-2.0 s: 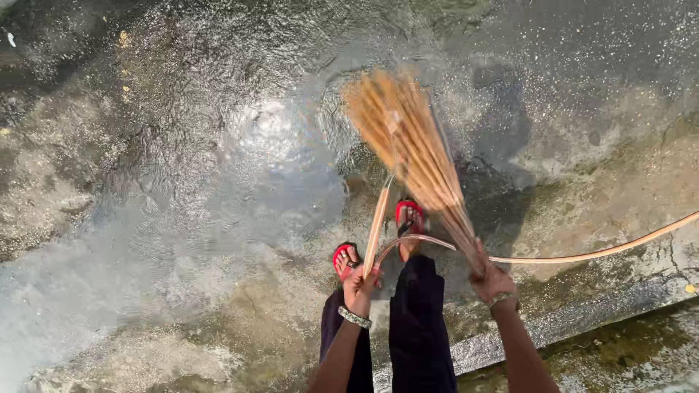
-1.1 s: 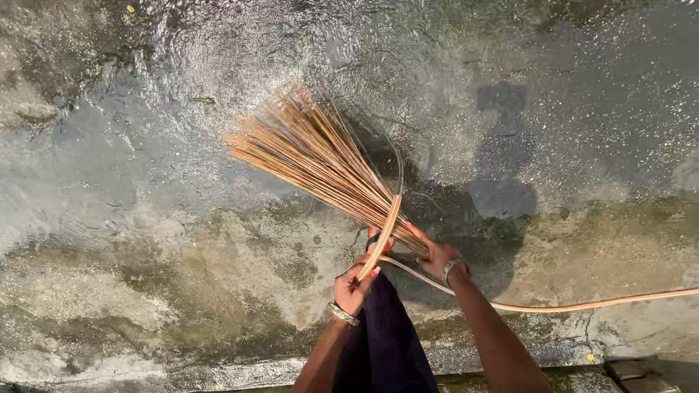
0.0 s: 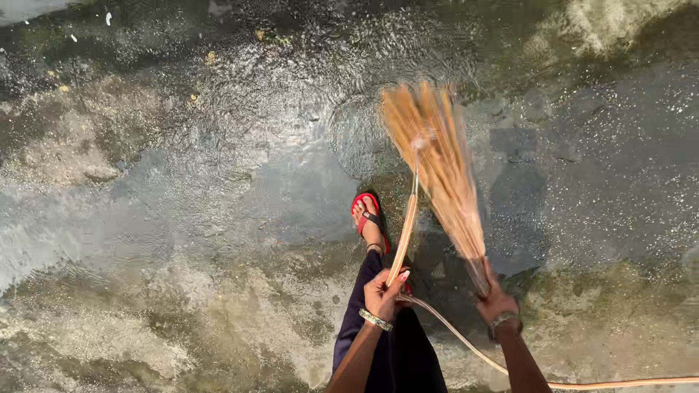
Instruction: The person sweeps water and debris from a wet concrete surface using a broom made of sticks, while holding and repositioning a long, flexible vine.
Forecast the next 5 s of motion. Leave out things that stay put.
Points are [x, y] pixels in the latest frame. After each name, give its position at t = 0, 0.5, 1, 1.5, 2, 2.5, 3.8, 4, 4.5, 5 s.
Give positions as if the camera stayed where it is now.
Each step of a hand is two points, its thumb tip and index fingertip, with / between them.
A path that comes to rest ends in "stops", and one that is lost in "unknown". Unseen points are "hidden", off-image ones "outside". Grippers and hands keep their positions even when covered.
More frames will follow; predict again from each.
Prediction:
stick broom: [446, 180] [414, 115] [475, 95] [410, 34] [336, 65] [258, 42] [248, 267] [273, 195] [276, 223] [282, 157]
long orange water hose: [404, 240] [377, 168] [393, 141] [369, 99] [259, 121] [175, 157] [277, 273] [269, 273] [251, 279] [256, 267]
left hand: [406, 273]/[405, 267] [371, 203]/[373, 199] [386, 173]/[390, 172] [371, 128]/[372, 125] [270, 142]/[274, 135] [184, 174]/[192, 166] [294, 297]/[291, 290] [284, 294]/[283, 288] [262, 299]/[264, 293] [264, 291]/[265, 285]
right hand: [469, 294]/[490, 265] [410, 170]/[419, 171] [477, 216]/[506, 175] [400, 125]/[401, 117] [397, 148]/[395, 92] [271, 113]/[275, 77] [321, 283]/[297, 244] [362, 253]/[338, 208] [303, 291]/[302, 270] [323, 258]/[327, 212]

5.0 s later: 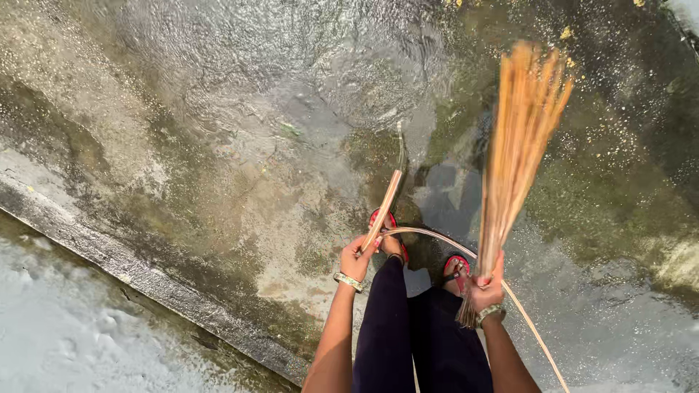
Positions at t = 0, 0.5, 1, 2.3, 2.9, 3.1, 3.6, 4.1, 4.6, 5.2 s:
stick broom: [511, 175] [338, 158] [534, 139] outside [551, 198] [411, 94] [374, 92] [364, 110] [379, 192] [373, 154]
long orange water hose: [381, 216] [348, 218] [372, 200] [423, 153] [646, 180] [604, 153] [551, 140] [541, 135] [567, 198] [579, 237]
left hand: [375, 243]/[376, 237] [346, 248]/[346, 241] [369, 228]/[369, 223] [452, 159]/[453, 156] [667, 161]/[682, 145] [634, 134]/[650, 116] [576, 119]/[586, 103] [567, 117]/[590, 103] [581, 189]/[592, 175] [595, 228]/[617, 215]
right hand: [460, 272]/[500, 247] [349, 240]/[357, 205] [470, 200]/[490, 184] [389, 34]/outside [555, 130]/[542, 145] [455, 5]/[442, 22] [490, 26]/[445, 43] [399, 26]/[385, 45] [482, 137]/[445, 146] [418, 121]/[398, 122]

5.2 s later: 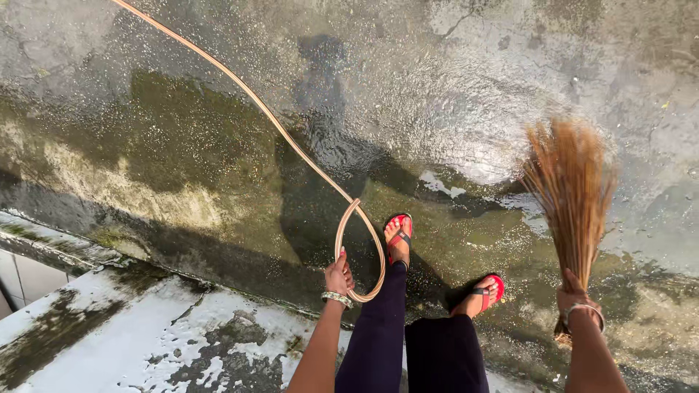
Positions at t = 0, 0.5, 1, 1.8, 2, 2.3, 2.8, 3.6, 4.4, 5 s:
stick broom: [573, 224] [388, 121] [491, 135] [325, 93] [487, 54] outside outside outside outside outside
long orange water hose: [341, 231] [333, 241] [334, 238] [361, 170] [375, 156] [392, 110] outside outside outside outside
left hand: [342, 249]/[342, 269] [339, 256]/[343, 278] [341, 256]/[346, 277] [367, 195]/[373, 217] [381, 179]/[385, 201] [392, 130]/[391, 156] [402, 17]/[390, 47] outside outside [579, 8]/[563, 34]
right hand: [553, 276]/[562, 260] [399, 220]/[399, 199] [488, 199]/[494, 198] [412, 128]/[376, 119] [526, 138]/[518, 127] [642, 187]/[681, 171] [462, 72]/[461, 65] [486, 19]/outside [589, 18]/outside [648, 163]/[669, 152]

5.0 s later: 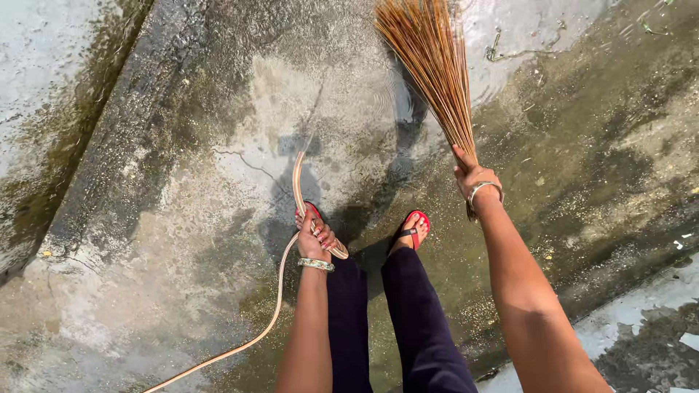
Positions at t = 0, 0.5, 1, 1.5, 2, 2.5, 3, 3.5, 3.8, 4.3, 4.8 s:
stick broom: [442, 87] [397, 208] [504, 149] [504, 87] [315, 98] outside [382, 305] [271, 194] outside [285, 223] outside
long orange water hose: [298, 194] [337, 205] [356, 164] [345, 81] outside outside [214, 20] [275, 38] outside [340, 15] outside
left hand: [305, 210]/[315, 232] [340, 221]/[345, 244] [357, 186]/[366, 211] [347, 112]/[359, 138] outside outside/[200, 14] [198, 22]/[168, 24] [252, 18]/[235, 2] outside outside outside
right hand: [450, 171]/[452, 148] [451, 243]/[434, 231] [487, 256]/[493, 233] [517, 168]/[509, 149] [371, 165]/[349, 148] [407, 59]/[422, 26] [305, 297]/[324, 311] [229, 159]/[223, 160] [252, 13]/[290, 33] [289, 193]/[282, 202] [323, 42]/[373, 55]

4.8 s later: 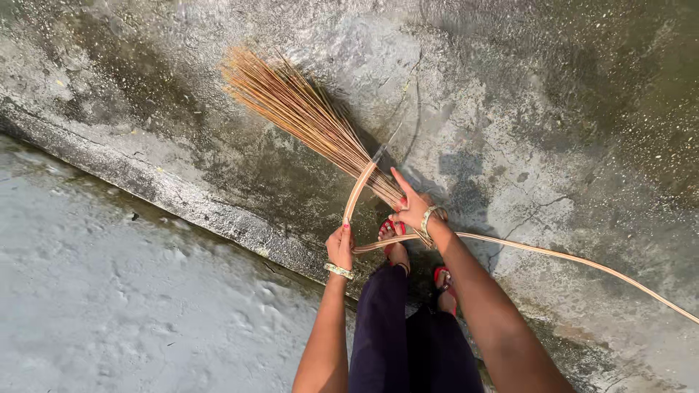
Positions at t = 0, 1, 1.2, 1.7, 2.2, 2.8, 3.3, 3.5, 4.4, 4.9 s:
stick broom: [325, 133] [366, 73] [592, 103] [414, 29] outside outside outside outside outside outside
long orange water hose: [353, 200] [362, 131] [392, 113] [344, 91] outside outside outside outside outside outside
left hand: [346, 225]/[351, 241] [356, 161]/[365, 180] [381, 144]/[387, 163] [341, 122]/[349, 144] outside/[138, 33] outside/[298, 18] outside/[332, 38] [339, 4]/[338, 36] outside outside
right hand: [396, 221]/[397, 175] [443, 178]/[444, 135] [542, 199]/[570, 184] [402, 124]/[417, 88] [537, 123]/[585, 80] [366, 63]/[382, 26] outside outside/[589, 9] outside outside

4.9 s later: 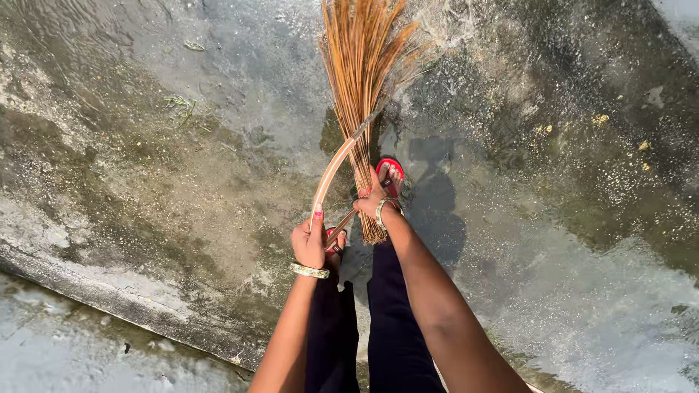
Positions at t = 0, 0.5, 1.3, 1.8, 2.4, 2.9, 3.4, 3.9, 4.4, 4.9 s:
stick broom: [358, 115] [617, 197] [408, 43] [488, 11] outside [320, 58] [349, 5] outside outside outside
long orange water hose: [324, 186] [438, 148] [390, 117] [297, 35] [277, 89] [235, 152] [270, 134] [251, 131] [254, 88] [273, 65]
left hand: [320, 213]/[323, 237] [423, 167]/[414, 179] [374, 142]/[368, 165] [290, 68]/[300, 99] [266, 125]/[278, 146] [240, 181]/[256, 198] [277, 166]/[293, 181] [259, 156]/[276, 170] [269, 108]/[282, 130] [281, 62]/[304, 71]
right hand: [356, 196]/[361, 175] [532, 262]/[573, 248] [443, 188]/[463, 143] [412, 78]/[421, 78] [346, 87]/[358, 17] [302, 161]/[310, 143] [376, 157]/[402, 93] [293, 76]/[303, 28] outside outside

